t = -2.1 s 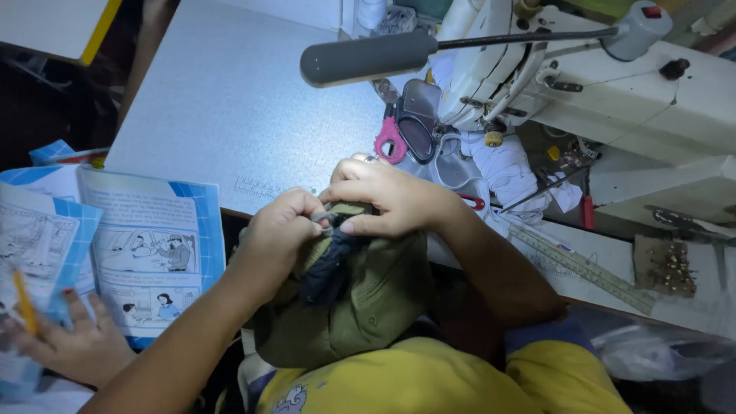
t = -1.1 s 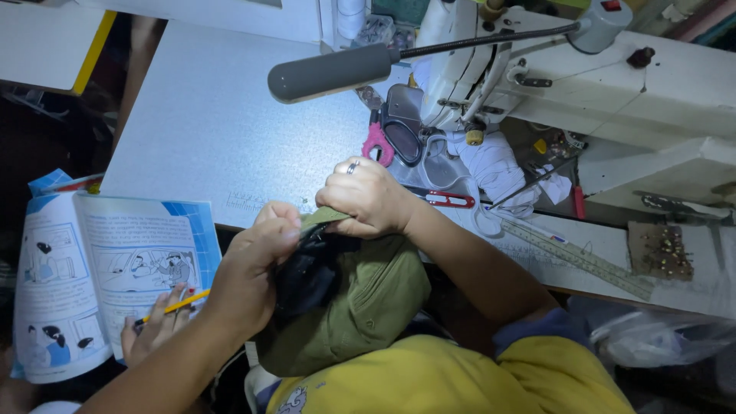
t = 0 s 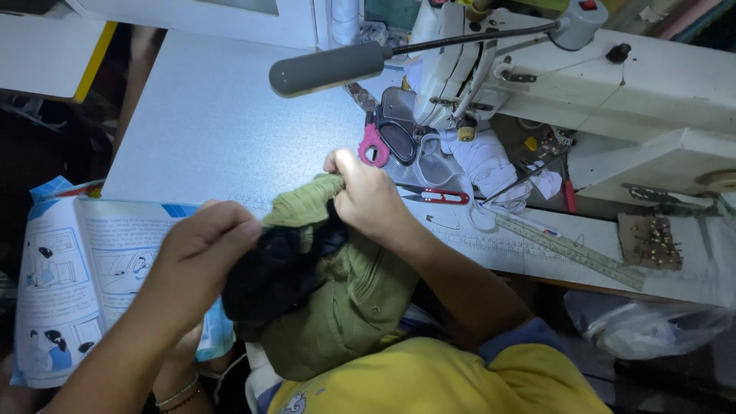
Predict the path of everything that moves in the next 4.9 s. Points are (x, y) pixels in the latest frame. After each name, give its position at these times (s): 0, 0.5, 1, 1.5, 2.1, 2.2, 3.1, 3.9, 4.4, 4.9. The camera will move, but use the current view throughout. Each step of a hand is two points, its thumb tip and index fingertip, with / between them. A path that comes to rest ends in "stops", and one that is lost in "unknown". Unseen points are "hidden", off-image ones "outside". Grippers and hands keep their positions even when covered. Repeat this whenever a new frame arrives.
olive green pants with dark lining: (322, 276) (328, 270) (333, 290) (340, 279) (333, 282) (341, 274) (351, 278) (323, 244) (331, 236) (323, 231)
left hand: (258, 222)/(256, 251) (226, 247)/(221, 275) (279, 249)/(271, 272) (288, 230)/(288, 246) (294, 203)/(294, 212) (294, 203)/(303, 213) (317, 248)/(295, 215) (307, 157)/(309, 124) (322, 143)/(310, 152) (329, 134)/(320, 151)
right hand: (343, 186)/(325, 170) (346, 198)/(322, 171) (312, 241)/(299, 236) (321, 206)/(317, 201) (314, 206)/(301, 192) (323, 197)/(310, 188) (329, 163)/(321, 172) (348, 204)/(341, 189) (418, 242)/(430, 230) (374, 234)/(368, 211)

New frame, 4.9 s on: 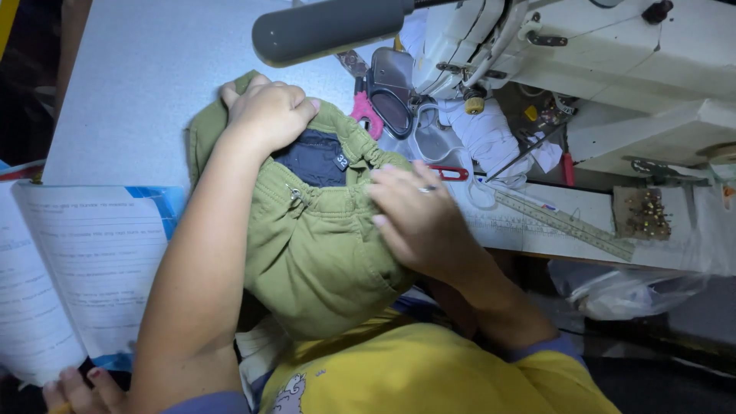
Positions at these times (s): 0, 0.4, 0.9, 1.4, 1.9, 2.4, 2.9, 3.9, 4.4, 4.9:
olive green pants with dark lining: (313, 213) (316, 219) (315, 223) (318, 221) (306, 219) (306, 214) (300, 217) (288, 218) (298, 212) (297, 231)
left hand: (315, 100)/(304, 120) (315, 96)/(303, 115) (268, 85)/(278, 92) (294, 210)/(275, 211) (225, 222)/(242, 201) (101, 275)/(74, 265) (14, 327)/(49, 296) (159, 294)/(156, 260) (266, 266)/(271, 250) (264, 321)/(265, 321)
right hand: (373, 216)/(365, 191) (352, 250)/(351, 214) (391, 215)/(389, 209) (393, 223)/(390, 215) (389, 217)/(388, 218) (370, 218)/(364, 221) (443, 199)/(453, 177) (363, 231)/(358, 199) (350, 257)/(358, 253) (373, 283)/(375, 280)

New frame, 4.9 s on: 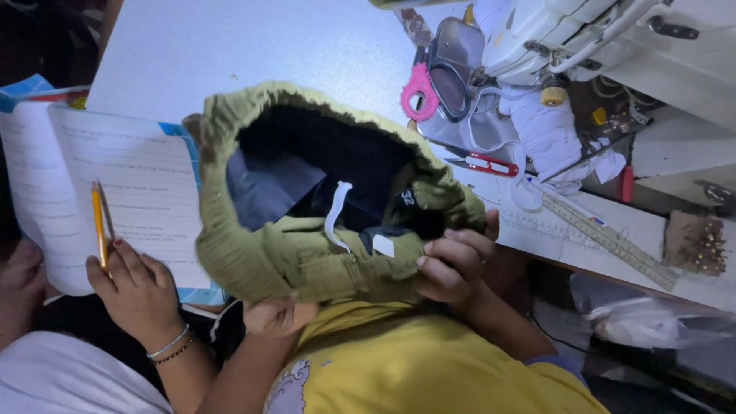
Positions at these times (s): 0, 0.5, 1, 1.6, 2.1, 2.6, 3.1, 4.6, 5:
olive green pants with dark lining: (333, 201) (341, 193) (351, 184) (358, 195) (348, 195) (336, 178) (346, 181) (341, 178) (379, 197)
white elastic strip: (335, 219) (335, 219) (357, 239) (336, 249) (298, 255) (329, 244) (320, 250) (409, 283) (552, 263)
left hand: (288, 286)/(288, 286) (318, 304)/(315, 285) (340, 246)/(339, 243) (331, 258)/(320, 268) (291, 269)/(275, 283) (320, 271)/(320, 267) (309, 286)/(303, 275) (438, 217)/(426, 202) (344, 81)/(359, 67)
right hand: (408, 268)/(409, 266) (438, 264)/(441, 244) (436, 217)/(455, 221) (479, 162)/(454, 144) (407, 173)/(414, 140) (401, 125)/(421, 94) (454, 112)/(456, 64) (413, 281)/(406, 274) (558, 251)/(520, 263)

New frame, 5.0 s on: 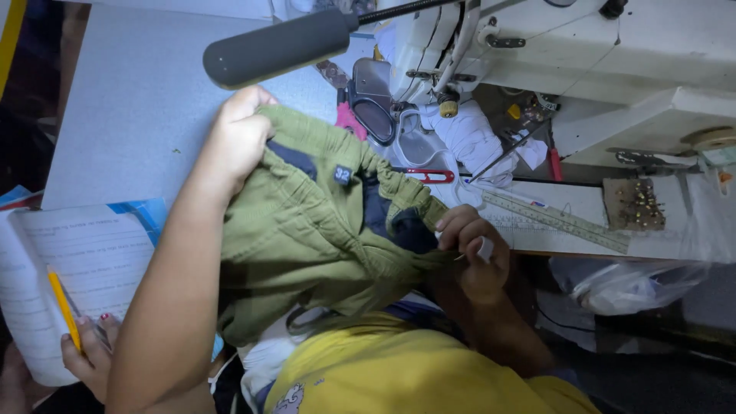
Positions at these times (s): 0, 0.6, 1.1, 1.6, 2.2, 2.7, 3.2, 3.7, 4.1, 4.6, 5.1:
olive green pants with dark lining: (322, 224) (314, 237) (312, 243) (316, 241) (315, 244) (306, 246) (309, 246) (308, 250) (321, 255) (331, 253) (342, 253)
white elastic strip: (483, 248) (453, 218) (444, 240) (417, 269) (382, 246) (309, 257) (302, 257) (303, 258) (313, 263) (323, 280) (320, 269)
left hand: (271, 131)/(283, 116) (243, 186)/(247, 164) (246, 180)/(248, 177) (272, 186)/(269, 166) (268, 218)/(277, 165) (260, 230)/(271, 149) (287, 220)/(263, 155) (250, 262)/(250, 220) (259, 259)/(259, 230) (265, 270)/(263, 246) (311, 317)/(248, 289)
right hand: (482, 236)/(459, 256) (450, 209)/(439, 228) (442, 232)/(431, 242) (416, 259)/(413, 260) (381, 248)/(396, 238) (316, 255)/(324, 250) (299, 258)/(315, 249) (303, 258)/(317, 249) (313, 266)/(324, 252) (324, 284)/(335, 266) (324, 270)/(333, 260)

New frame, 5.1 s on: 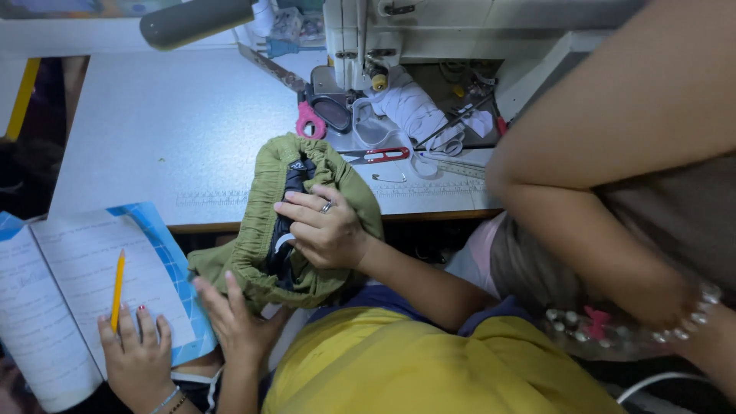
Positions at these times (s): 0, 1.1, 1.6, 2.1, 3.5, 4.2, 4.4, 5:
olive green pants with dark lining: (301, 224) (295, 229) (216, 283) (45, 158) (193, 158) (206, 157) stops
white elastic strip: (283, 240) (289, 229) (237, 267) hidden (308, 145) (305, 161) (355, 202) (464, 216)
left hand: (294, 304)/(226, 274) (221, 272)/(272, 226) (195, 250)/(192, 200) (132, 211)/(109, 184) (159, 131)/(168, 112) (152, 101)/(153, 115) (144, 73)/(138, 100) (97, 64)/(69, 105)
right hand: (284, 239)/(295, 233) (286, 225)/(305, 221) (240, 260)/(240, 257) outside (311, 128)/(296, 139) (344, 142)/(334, 164) (360, 201)/(353, 209) (578, 233)/(567, 236)

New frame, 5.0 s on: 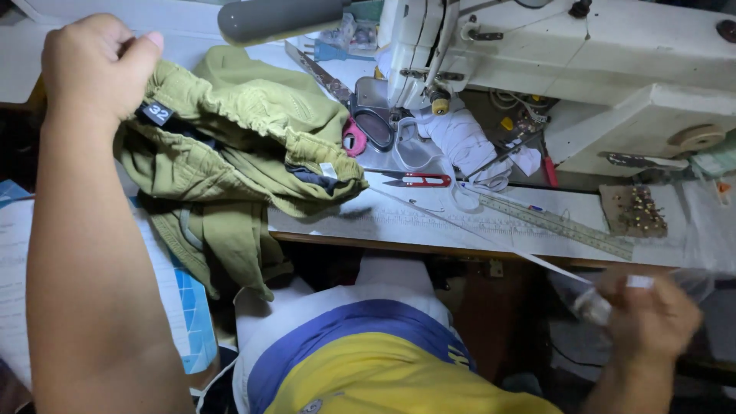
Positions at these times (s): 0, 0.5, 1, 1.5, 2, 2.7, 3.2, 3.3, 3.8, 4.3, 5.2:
olive green pants with dark lining: (241, 149) (264, 156) (221, 153) (229, 158) (235, 158) (229, 158) (229, 158) (229, 158) (242, 145) (237, 146) (235, 145)
white elastic strip: (506, 247) (395, 248) (317, 254) (365, 219) (377, 216) (369, 208) (370, 209) (370, 207) (365, 199) (358, 203) (357, 204)
left hand: (153, 35)/(117, 74) (211, 61)/(191, 84) (315, 121)/(330, 104) (302, 118)/(279, 107) (300, 137)/(288, 110) (113, 319)/(87, 331) (241, 218)/(136, 207) (205, 145)/(96, 119) (214, 111)/(183, 99) (212, 111)/(178, 96) (203, 93)/(175, 92)
right hand: (633, 284)/(615, 284) (403, 297)/(404, 300) (367, 235)/(355, 214) (360, 203)/(352, 205) (373, 186)/(366, 196) (372, 198)/(370, 205) (371, 201)/(370, 206) (372, 200)/(371, 206) (370, 201)/(360, 208) (361, 205)/(358, 216) (359, 207)/(355, 215)

